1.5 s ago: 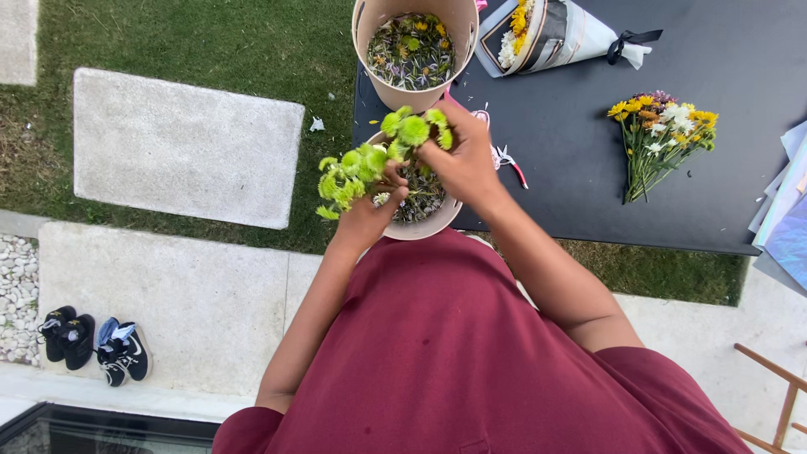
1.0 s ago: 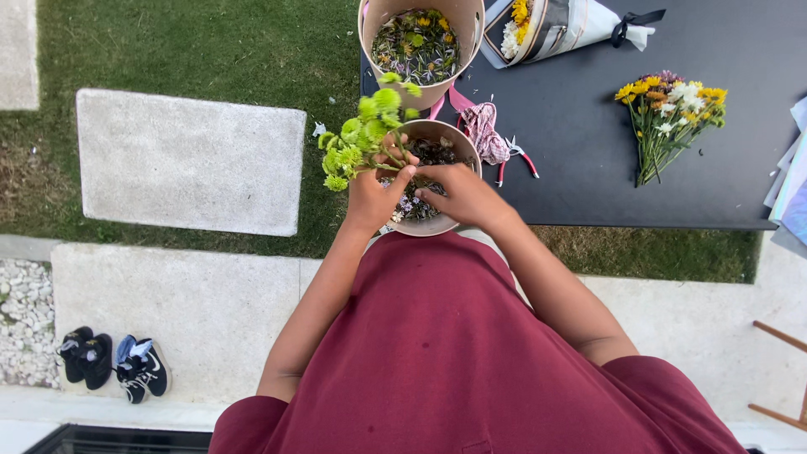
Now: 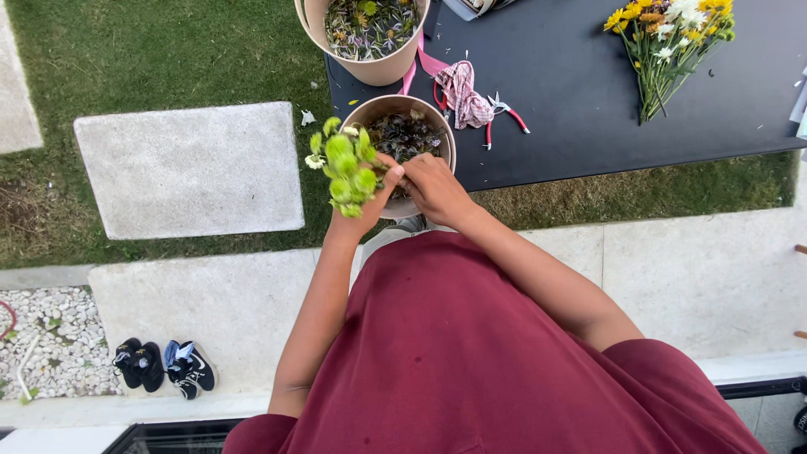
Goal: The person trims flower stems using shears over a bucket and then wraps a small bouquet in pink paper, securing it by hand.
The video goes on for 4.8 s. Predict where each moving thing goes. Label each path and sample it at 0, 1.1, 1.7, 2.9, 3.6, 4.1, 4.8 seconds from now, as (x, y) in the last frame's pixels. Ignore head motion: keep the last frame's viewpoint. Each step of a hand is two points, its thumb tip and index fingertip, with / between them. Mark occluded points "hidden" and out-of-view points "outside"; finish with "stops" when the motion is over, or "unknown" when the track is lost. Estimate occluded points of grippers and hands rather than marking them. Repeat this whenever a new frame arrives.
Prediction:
green pompom flower bunch: (356, 168) (317, 199) (307, 181) (304, 194) (308, 189) (308, 190) (304, 181)
small red-handled pruning shears: (502, 113) (477, 114) (432, 97) (407, 173) (427, 181) (447, 144) (446, 162)
left hand: (393, 159)/(384, 151) (369, 184)/(360, 181) (371, 174)/(367, 168) (356, 173)/(345, 171) (349, 176)/(340, 176) (353, 183)/(347, 179) (364, 169)/(354, 167)
right hand: (403, 181)/(406, 185) (476, 144)/(467, 112) (437, 138)/(409, 100) (400, 177)/(401, 184) (419, 199)/(416, 193) (409, 175)/(425, 148) (425, 173)/(430, 152)

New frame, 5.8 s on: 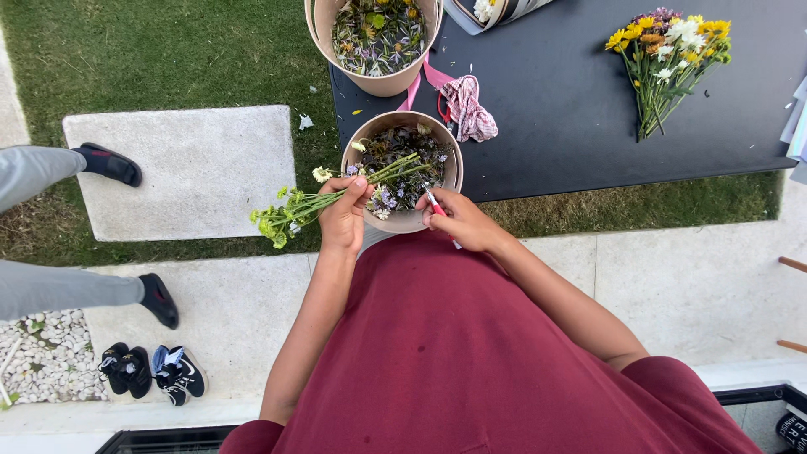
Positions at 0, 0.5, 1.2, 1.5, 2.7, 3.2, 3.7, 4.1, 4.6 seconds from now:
green pompom flower bunch: (318, 202) (315, 204) (309, 197) (310, 196) (303, 185) (312, 192) (319, 222) (307, 185) (363, 141)
small red-handled pruning shears: (436, 207) (436, 199) (435, 199) (433, 201) (432, 199) (515, 127) (516, 120) stops
pink checked cloth: (468, 108) (468, 108) (468, 108) (468, 108) (468, 108) (468, 108) (468, 108) (487, 116) (444, 164)
left hand: (361, 180)/(354, 183) (367, 183)/(358, 184) (367, 186)/(355, 186) (366, 183)/(354, 186) (373, 184)/(364, 182) (386, 187)/(376, 183) (392, 194)/(384, 195) (401, 176)/(389, 174) (444, 185)/(438, 167)
right hand: (427, 220)/(418, 209) (429, 212)/(418, 203) (429, 211)/(418, 213) (427, 214)/(418, 216) (428, 210)/(432, 227) (506, 135)/(504, 140) (474, 116)/(500, 87) (510, 112)/(499, 100) (433, 192)/(454, 190)

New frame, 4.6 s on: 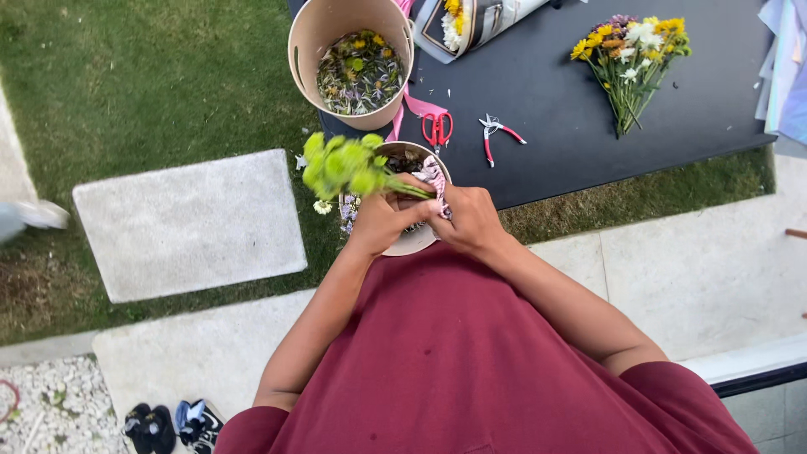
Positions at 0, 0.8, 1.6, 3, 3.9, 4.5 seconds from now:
green pompom flower bunch: (357, 172) (302, 96) (514, 132) (637, 80) (630, 72) (634, 77)
pink checked cloth: (435, 183) (481, 182) (491, 151) (491, 151) (491, 151) (514, 124)
left hand: (437, 202)/(429, 186) (394, 141)/(389, 142) (558, 161)/(555, 160) (638, 95)/(630, 94) (627, 102)/(608, 91) (533, 156)/(524, 159)
right hand: (428, 210)/(448, 205) (485, 191)/(481, 193) (576, 123)/(596, 99) (645, 107)/(647, 108) (643, 98)/(654, 88) (618, 124)/(632, 88)

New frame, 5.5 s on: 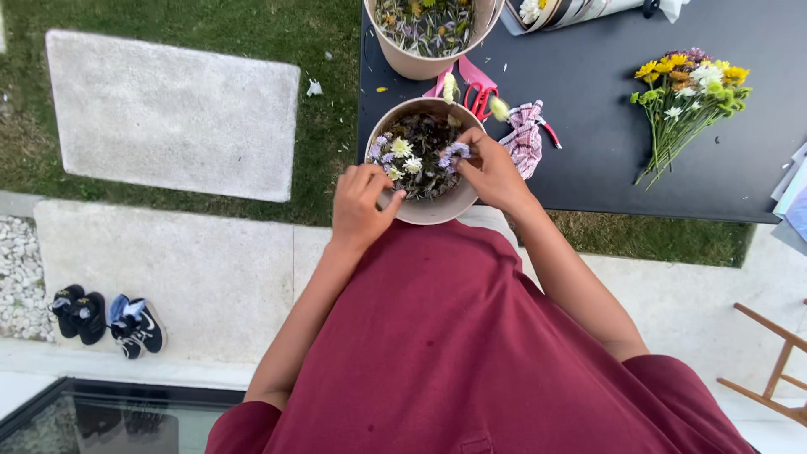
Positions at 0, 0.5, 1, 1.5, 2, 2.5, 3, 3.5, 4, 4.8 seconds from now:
lilac aster flower bunch: (451, 155) (449, 165) (465, 151) (505, 155) (511, 179) (347, 162) (338, 177) (364, 173) (380, 160) (389, 183)
cream-white flower stems: (403, 154) (403, 154) (403, 154) (403, 154) (403, 154) (403, 154) (403, 154) (403, 154) (432, 151) (446, 130)
left hand: (402, 189)/(387, 191) (429, 193)/(425, 151) (413, 179)/(413, 174) (444, 180)/(427, 154) (439, 181)/(411, 173) (401, 190)/(393, 186) (386, 192)/(372, 195) (410, 170)/(397, 175) (416, 168)/(403, 167) (429, 173)/(417, 184)
right hand: (456, 164)/(453, 150) (456, 170)/(446, 146) (466, 161)/(465, 140) (507, 159)/(514, 129) (508, 178)/(501, 163) (423, 141)/(413, 123) (404, 158)/(406, 144) (423, 165)/(425, 137) (441, 169)/(435, 132) (455, 145)/(455, 126)

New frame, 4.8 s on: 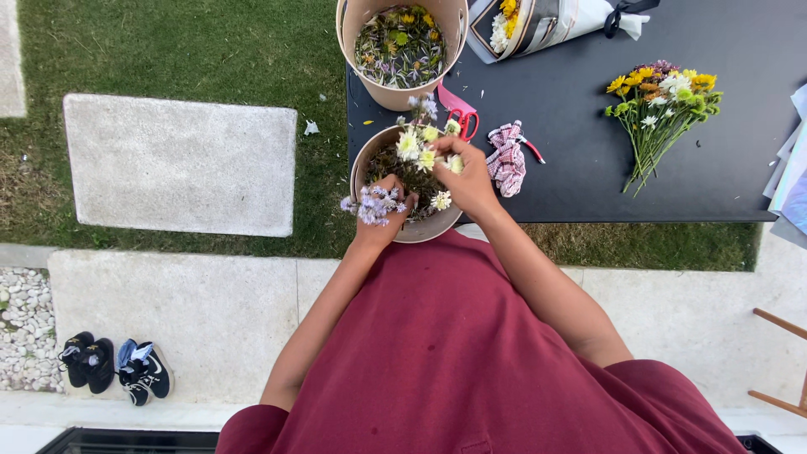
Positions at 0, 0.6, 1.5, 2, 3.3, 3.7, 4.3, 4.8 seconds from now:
lilac aster flower bunch: (377, 203) (365, 209) (349, 199) (354, 182) (335, 171) (344, 130) (332, 122) (335, 126)
cream-white flower stems: (425, 149) (425, 164) (412, 153) (405, 153) (423, 156) (423, 156) (423, 156) (419, 142)
left hand: (412, 190)/(402, 201) (385, 208)/(377, 205) (380, 199)/(375, 182) (397, 190)/(382, 181) (390, 196)/(393, 170) (407, 168)/(397, 164) (410, 160)/(407, 161) (407, 161)/(410, 167)
right hand: (432, 161)/(431, 144) (469, 131)/(467, 127) (424, 175)/(425, 167) (433, 164)/(420, 152) (403, 219)/(402, 158) (400, 183)/(404, 202) (427, 163)/(391, 177) (429, 174)/(416, 176)

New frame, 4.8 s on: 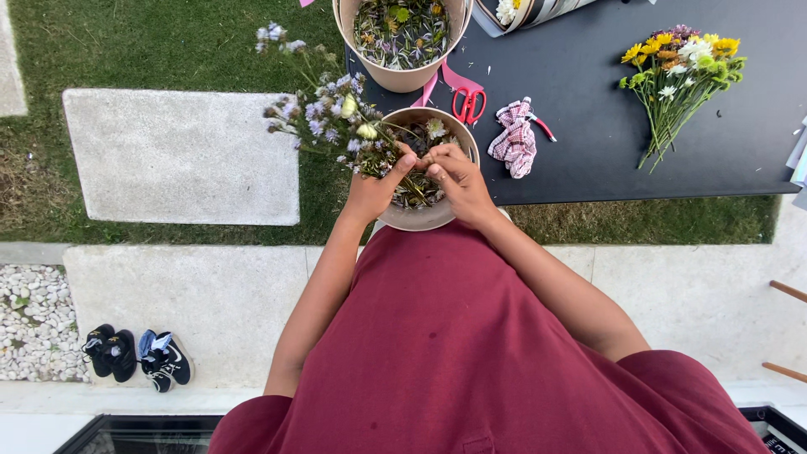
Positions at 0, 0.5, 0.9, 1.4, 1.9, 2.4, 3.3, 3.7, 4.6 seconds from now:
small red-handled pruning shears: (541, 125) (541, 125) (541, 125) (541, 125) (541, 125) (541, 125) (541, 125) (525, 119) (440, 175)
pink checked cloth: (513, 137) (513, 137) (513, 137) (513, 137) (513, 137) (513, 137) (508, 130) (483, 136) (483, 136)
lilac aster flower bunch: (334, 116) (276, 135) (291, 144) (330, 147) (348, 153) (335, 110) (326, 163) (325, 167) (294, 180)
cream-white flower stems: (422, 130) (430, 116) (441, 129) stops
left hand: (410, 150)/(414, 155) (360, 149)/(363, 166) (388, 158)/(393, 169) (437, 169)/(439, 173) (448, 165)/(442, 168) (430, 155)/(420, 160) (410, 147)/(399, 162) (409, 155)/(402, 172) (392, 155)/(385, 159)
right hand: (434, 162)/(421, 165) (432, 156)/(421, 150) (446, 169)/(446, 139) (457, 136)/(416, 155) (444, 203)/(429, 186) (428, 198)/(434, 210) (521, 143)/(522, 133) (522, 139)/(545, 108) (431, 192)/(425, 187)

